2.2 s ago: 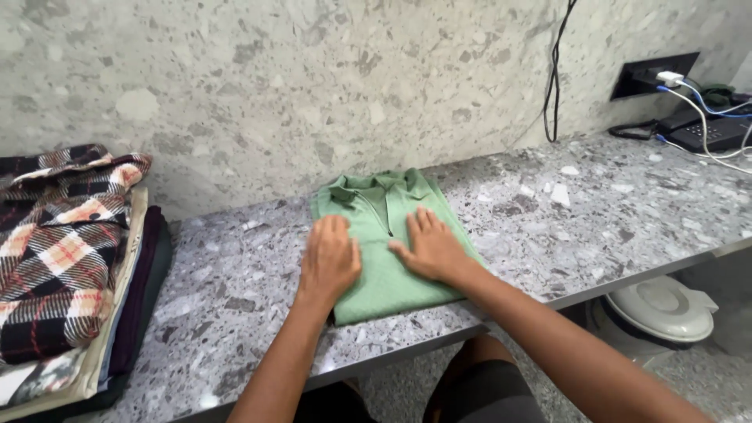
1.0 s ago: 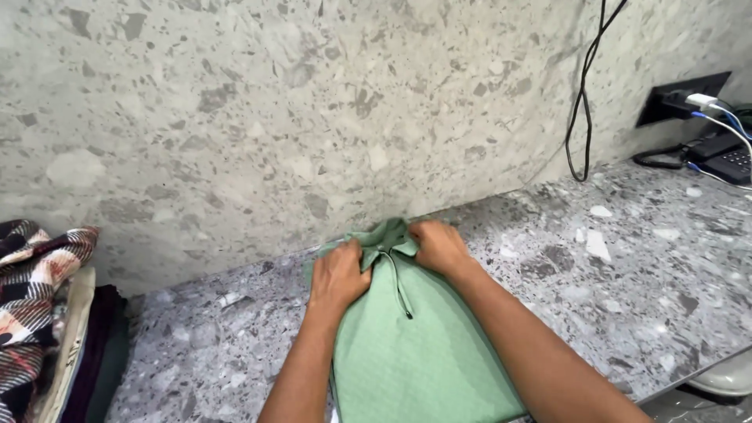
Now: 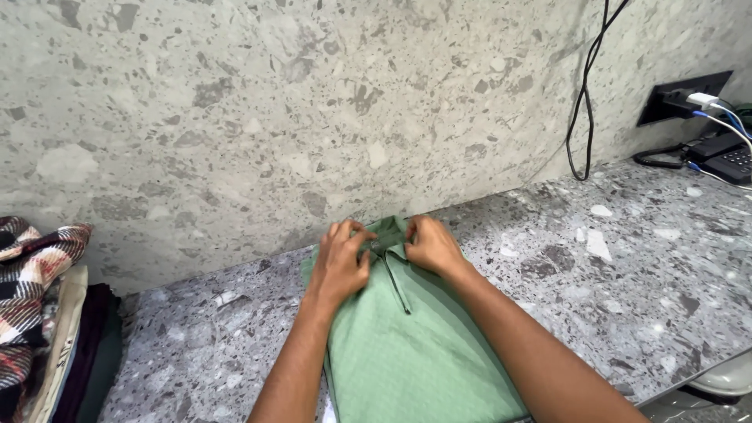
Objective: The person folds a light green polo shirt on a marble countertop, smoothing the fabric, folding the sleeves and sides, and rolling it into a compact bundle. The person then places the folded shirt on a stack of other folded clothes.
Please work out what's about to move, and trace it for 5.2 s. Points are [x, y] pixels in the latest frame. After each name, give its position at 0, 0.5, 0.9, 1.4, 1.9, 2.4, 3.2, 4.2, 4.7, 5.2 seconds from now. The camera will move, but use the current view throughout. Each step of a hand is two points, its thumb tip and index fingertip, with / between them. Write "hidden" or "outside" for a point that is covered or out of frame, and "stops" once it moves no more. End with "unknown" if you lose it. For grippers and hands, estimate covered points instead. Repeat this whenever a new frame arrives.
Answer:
light green polo shirt: [409, 329] [414, 330] [408, 326] [409, 324] [405, 311] [406, 312] [396, 306] [395, 303] [395, 305] [403, 294]
left hand: [370, 255]/[372, 238] [403, 247]/[391, 243] [402, 241]/[392, 240] [391, 233]/[381, 229] [412, 286]/[397, 276] [399, 283]/[402, 276] [392, 260]/[384, 259] [379, 232]/[369, 237] [378, 232]/[369, 234] [326, 213]/[324, 219]
right hand: [412, 245]/[412, 234] [408, 219]/[411, 230] [408, 210]/[412, 214] [415, 222]/[413, 216] [414, 260]/[409, 250] [405, 293]/[409, 284] [398, 302]/[400, 287] [398, 302]/[399, 285] [394, 288]/[407, 287] [395, 223]/[404, 200]

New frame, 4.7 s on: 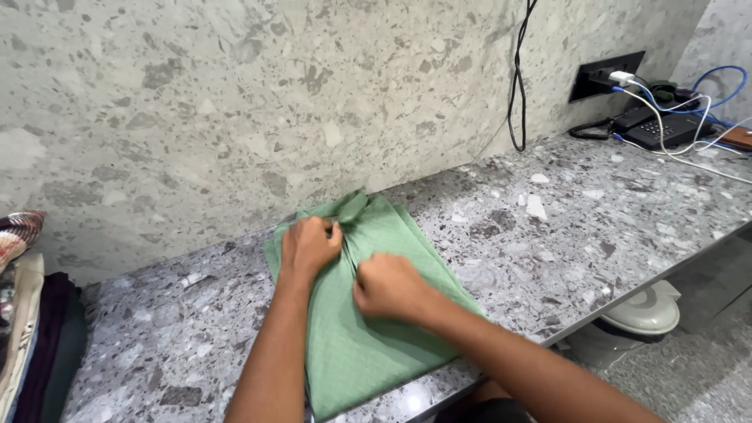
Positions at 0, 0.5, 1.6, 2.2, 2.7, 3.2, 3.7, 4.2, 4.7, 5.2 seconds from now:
light green polo shirt: [362, 300] [365, 283] [366, 276] [364, 273] [367, 280] [351, 291] [208, 349] [157, 364] stops
left hand: [340, 227]/[332, 230] [285, 211]/[283, 217] [281, 213]/[273, 211] [285, 230]/[272, 248] [313, 251]/[291, 254] [294, 258]/[289, 242] [156, 318]/[137, 311] [178, 317]/[161, 295] [177, 309]/[161, 288] [139, 301]/[128, 281]
right hand: [359, 282]/[372, 280] [359, 217]/[367, 193] [379, 182]/[387, 176] [383, 223]/[411, 218] [387, 229]/[390, 229] [368, 237]/[362, 227] [254, 283]/[249, 269] [187, 304]/[216, 253] [183, 304]/[205, 250] [174, 290]/[207, 253]

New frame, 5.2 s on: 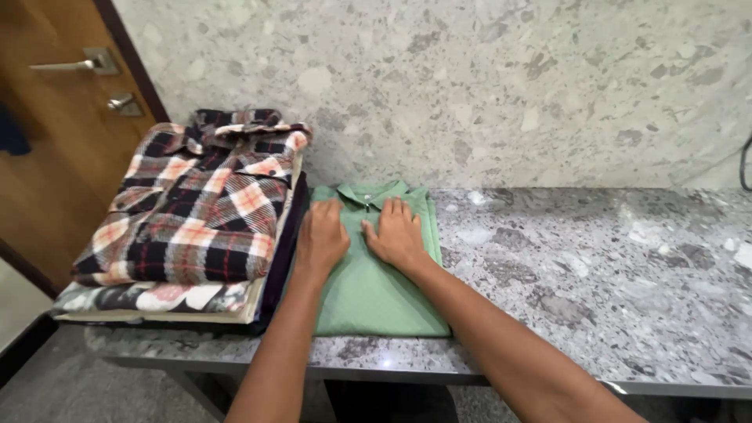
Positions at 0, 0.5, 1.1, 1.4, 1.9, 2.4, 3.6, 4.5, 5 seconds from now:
plaid flannel shirt: [200, 200] [205, 204] [205, 207] [194, 213] [201, 210] [359, 203] [378, 270] [336, 283] [336, 283]
grey and white floral shirt: [159, 298] [159, 298] [159, 298] [159, 298] [159, 298] [159, 298] [159, 298] [189, 223] [171, 203]
left hand: [340, 224]/[337, 207] [149, 200]/[139, 203] [173, 213]/[129, 239] [139, 213]/[137, 224] [115, 181]/[145, 182] [284, 186]/[292, 170] [312, 224]/[312, 226] [119, 249]/[114, 249] [23, 236]/[80, 283]
right hand: [362, 226]/[390, 207] [246, 185]/[263, 207] [252, 200]/[273, 203] [255, 218]/[282, 231] [284, 172]/[265, 174] [427, 184]/[403, 178] [408, 228]/[399, 229] [204, 329]/[195, 283] [205, 221]/[204, 221]

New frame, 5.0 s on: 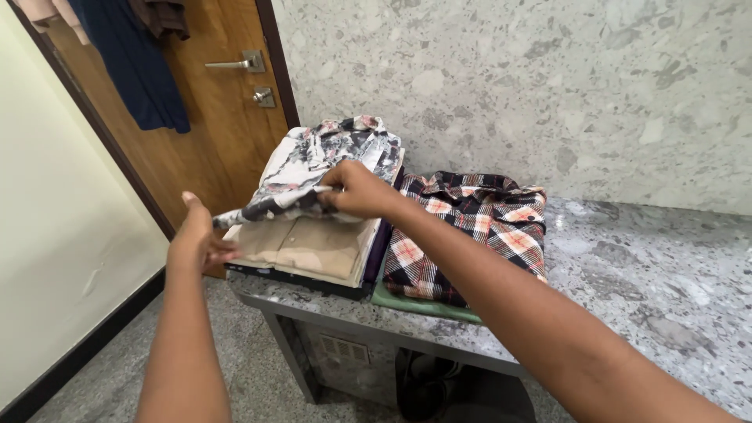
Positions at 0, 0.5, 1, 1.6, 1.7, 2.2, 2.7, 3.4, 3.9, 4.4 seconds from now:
grey and white floral shirt: [317, 174] [324, 187] [334, 175] [324, 193] [330, 191] [464, 205] [467, 246] [490, 244] stops
left hand: [193, 191]/[220, 236] [229, 170]/[281, 179] [249, 162]/[268, 160] [249, 175]/[271, 169] [257, 169]/[279, 157] [372, 165]/[403, 163] [409, 187]/[412, 195] [448, 199]/[438, 171] [446, 215]/[448, 199] [470, 164]/[463, 151]
right hand: [323, 196]/[321, 197] [342, 235]/[343, 229] [396, 194]/[351, 223] [408, 145]/[345, 133] [425, 162]/[362, 150] [528, 180]/[489, 176] [519, 200]/[512, 203] [477, 202]/[502, 166] [468, 232]/[496, 208] [504, 167]/[528, 151]

